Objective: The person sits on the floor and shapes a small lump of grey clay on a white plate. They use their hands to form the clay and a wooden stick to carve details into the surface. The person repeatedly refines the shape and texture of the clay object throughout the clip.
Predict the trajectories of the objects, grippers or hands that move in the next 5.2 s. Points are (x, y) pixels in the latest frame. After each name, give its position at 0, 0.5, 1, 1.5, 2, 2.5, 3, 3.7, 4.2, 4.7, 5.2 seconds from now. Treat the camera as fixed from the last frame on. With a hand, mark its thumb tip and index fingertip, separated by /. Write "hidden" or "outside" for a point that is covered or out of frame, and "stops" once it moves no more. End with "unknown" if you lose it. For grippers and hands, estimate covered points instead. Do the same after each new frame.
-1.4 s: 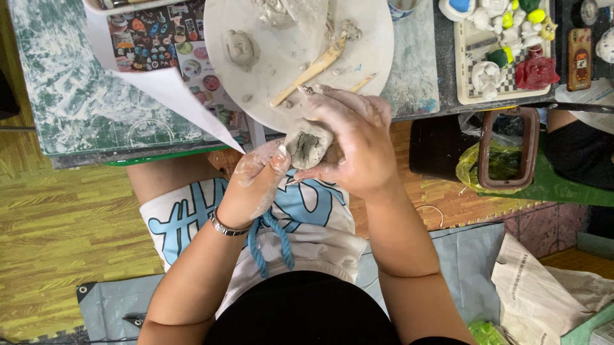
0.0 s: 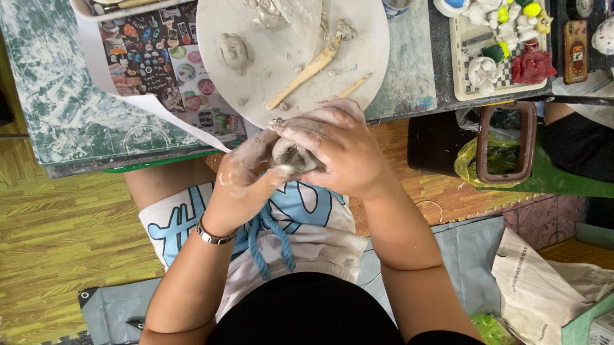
hollow grey clay pot: (293, 156) (294, 155) (261, 113) (286, 107) (284, 110) (282, 108) (277, 104) (288, 99) (284, 98) (287, 101) (281, 104)
flat wooden sculpting tool: (304, 76) (304, 76) (304, 76) (304, 76) (307, 63) (370, 20) (355, 37) (372, 30) (277, 118) (280, 65) (250, 85)
left hand: (283, 163)/(284, 136) (286, 180)/(275, 133) (251, 113)/(256, 100) (280, 103)/(274, 79) (298, 130)/(272, 91) (297, 128)/(269, 85) (298, 125)/(265, 84) (303, 120)/(277, 72) (289, 116)/(278, 74) (300, 118)/(274, 72) (295, 114)/(278, 77)
right hand: (287, 182)/(280, 125) (290, 177)/(283, 125) (312, 137)/(323, 85) (331, 72)/(298, 55) (328, 53)/(319, 52) (344, 49)/(357, 28) (334, 55)/(354, 33) (351, 44)/(362, 33) (282, 115)/(279, 110) (291, 83)/(291, 71) (277, 91)/(264, 83)

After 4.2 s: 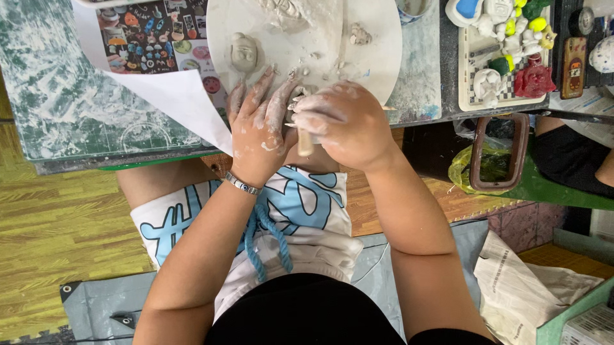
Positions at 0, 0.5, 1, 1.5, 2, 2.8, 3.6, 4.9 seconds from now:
flat wooden sculpting tool: (304, 134) (309, 78) (276, 98) (293, 110) (307, 116) (269, 136) (338, 75) (381, 91)
left hand: (301, 122)/(294, 79) (313, 125)/(290, 76) (308, 120)/(294, 81) (312, 123)/(293, 74) (311, 124)/(295, 76) (306, 122)/(301, 88) (314, 123)/(296, 78) (322, 128)/(291, 82)
right hand: (300, 124)/(298, 121) (309, 91)/(312, 79) (296, 99)/(284, 90) (307, 105)/(304, 98) (317, 109)/(307, 105) (295, 107)/(282, 110) (326, 81)/(337, 70) (364, 94)/(383, 79)

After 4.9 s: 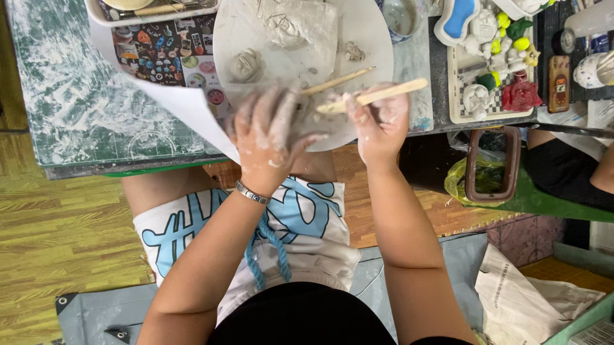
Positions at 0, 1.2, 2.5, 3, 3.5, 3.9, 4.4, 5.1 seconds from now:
hollow grey clay pot: (300, 115) (291, 112) (302, 121) (307, 119) (314, 106) (328, 104) (336, 107) (315, 114)
flat wooden sculpting tool: (372, 97) (381, 94) (388, 98) (353, 130) (395, 117) (437, 108) (434, 109) (378, 114)
left hand: (319, 135)/(290, 91) (308, 129)/(283, 89) (303, 142)/(305, 107) (312, 142)/(297, 87) (321, 126)/(315, 81) (335, 126)/(322, 77) (339, 134)/(332, 83) (324, 139)/(313, 88)
right hand: (358, 102)/(375, 89) (362, 93)/(378, 85) (370, 94)/(384, 92) (329, 113)/(333, 114) (374, 112)/(379, 103) (429, 102)/(431, 94) (424, 104)/(427, 95) (361, 119)/(363, 111)

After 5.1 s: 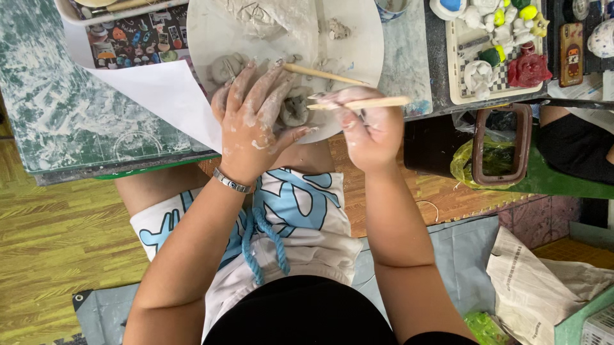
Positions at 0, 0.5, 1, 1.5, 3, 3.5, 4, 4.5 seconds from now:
hollow grey clay pot: (296, 106) (278, 100) (284, 103) (294, 100) stops
flat wooden sculpting tool: (359, 103) (331, 112) (313, 107) (331, 85) (319, 81) (320, 90) (315, 90) (313, 84)
left hand: (307, 132)/(289, 79) (264, 125)/(262, 91) (291, 127)/(281, 71) (305, 119)/(286, 75) (302, 118)/(279, 78) (303, 117)/(279, 77) (301, 117)/(282, 79) (306, 118)/(284, 77)
right hand: (341, 109)/(343, 100) (312, 109)/(310, 105) (298, 101)/(295, 97) (314, 90)/(314, 83) (304, 83)/(305, 80) (306, 90)/(304, 88) (307, 88)/(301, 90) (302, 89)/(305, 88)

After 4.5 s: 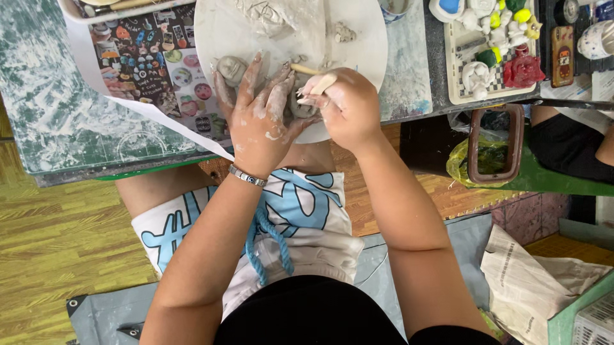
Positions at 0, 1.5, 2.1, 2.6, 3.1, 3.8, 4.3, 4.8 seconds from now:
flat wooden sculpting tool: (321, 86) (417, 16) hidden hidden hidden (327, 98) (315, 91) (316, 91)
left hand: (312, 120)/(291, 80) (295, 78)/(293, 29) (316, 123)/(308, 67) (315, 123)/(309, 69) (307, 124)/(304, 66) (312, 121)/(302, 70) (314, 115)/(302, 69) (311, 119)/(303, 72)
right hand: (310, 91)/(313, 91) (390, 20)/(397, 10) unknown

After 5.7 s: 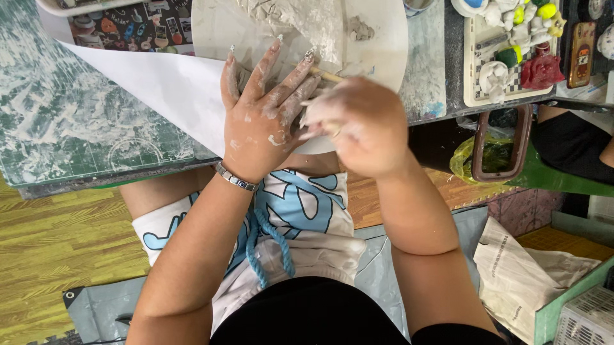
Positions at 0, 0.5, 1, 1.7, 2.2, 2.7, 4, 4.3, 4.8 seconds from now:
hollow grey clay pot: (302, 115) (318, 104) (316, 106) (310, 110) (312, 109) (318, 104) stops
flat wooden sculpting tool: (330, 126) (353, 135) (349, 116) (333, 119) (336, 109) (347, 112) (352, 121) stops
left hand: (322, 130)/(317, 80) (317, 132)/(317, 78) (319, 133)/(317, 76) (325, 127)/(316, 74) (320, 131)/(314, 75) (321, 129)/(316, 72) (321, 131)/(311, 68) stops
right hand: (325, 112)/(318, 121) (324, 127)/(323, 134) (337, 111)/(329, 123) (320, 111)/(317, 112) (327, 106)/(323, 104) (329, 109)/(332, 102) (336, 111)/(342, 112) (338, 127)/(345, 121) (344, 126)/(347, 120)

